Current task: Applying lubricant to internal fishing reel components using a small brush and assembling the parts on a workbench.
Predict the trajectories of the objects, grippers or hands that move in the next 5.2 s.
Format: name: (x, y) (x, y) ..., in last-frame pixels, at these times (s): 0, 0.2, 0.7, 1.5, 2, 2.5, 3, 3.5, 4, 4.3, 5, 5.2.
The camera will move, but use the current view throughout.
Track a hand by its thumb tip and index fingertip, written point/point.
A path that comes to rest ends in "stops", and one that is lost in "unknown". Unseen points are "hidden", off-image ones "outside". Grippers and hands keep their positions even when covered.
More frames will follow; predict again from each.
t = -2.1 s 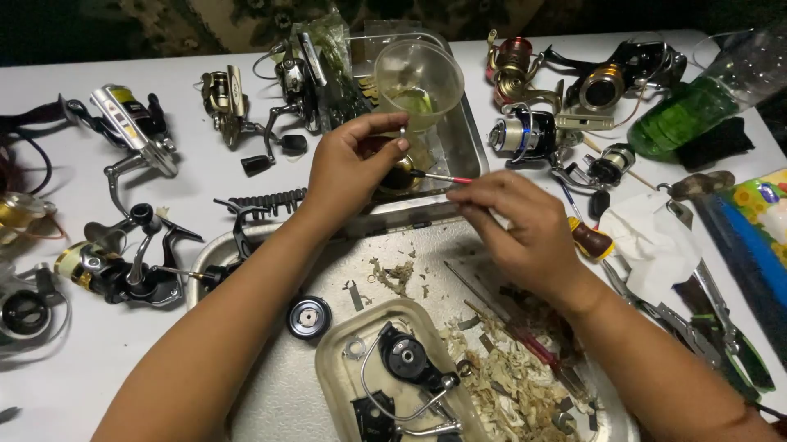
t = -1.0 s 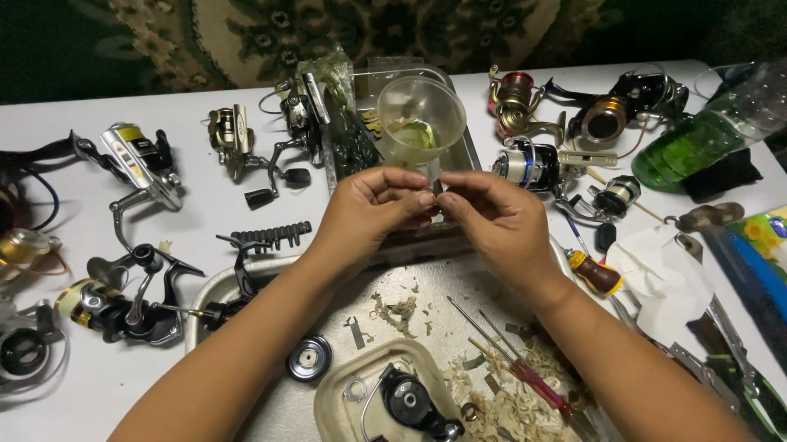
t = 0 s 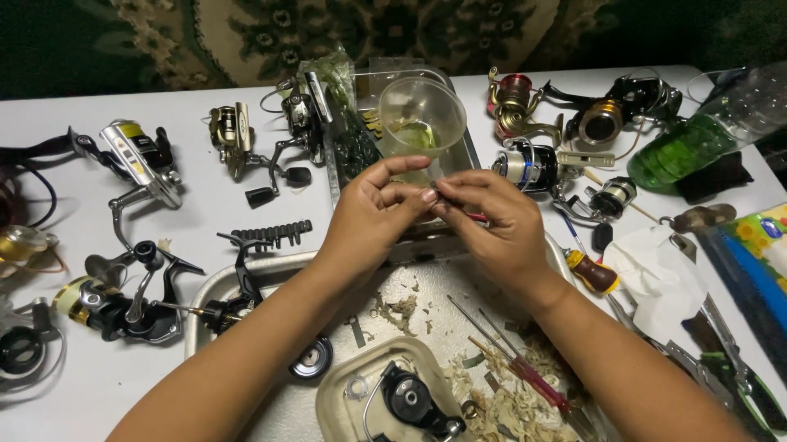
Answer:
small metal bearing: (435, 193) (438, 193) (436, 193) (435, 147) (416, 162) (421, 161) stops
left hand: (435, 195)/(429, 161) (435, 194)/(426, 160) (433, 193)/(428, 160) (428, 146)/(425, 133) (417, 164)/(409, 133) (418, 162)/(413, 135) (419, 161)/(413, 134) (419, 170)/(422, 162) (423, 164)/(424, 165) stops
right hand: (432, 206)/(436, 189) (431, 207)/(439, 196) (432, 203)/(437, 192) (426, 156)/(422, 130) (419, 173)/(417, 152) (420, 172)/(419, 148) (422, 172)/(422, 152) (428, 180)/(422, 157) (426, 176)/(424, 149) (425, 178)/(424, 151) (423, 174)/(428, 160) (424, 174)/(429, 160)

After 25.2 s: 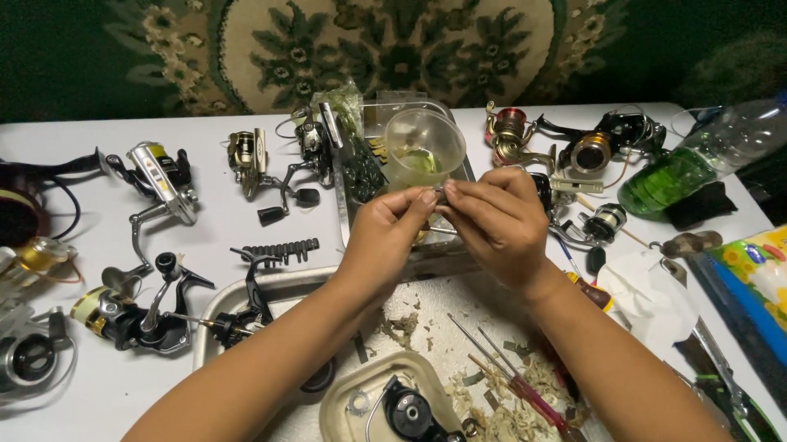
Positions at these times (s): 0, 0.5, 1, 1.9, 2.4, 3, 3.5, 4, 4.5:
left hand: (437, 192)/(450, 186) (432, 199)/(444, 194) (444, 201)/(449, 204) (441, 192)/(447, 192) stops

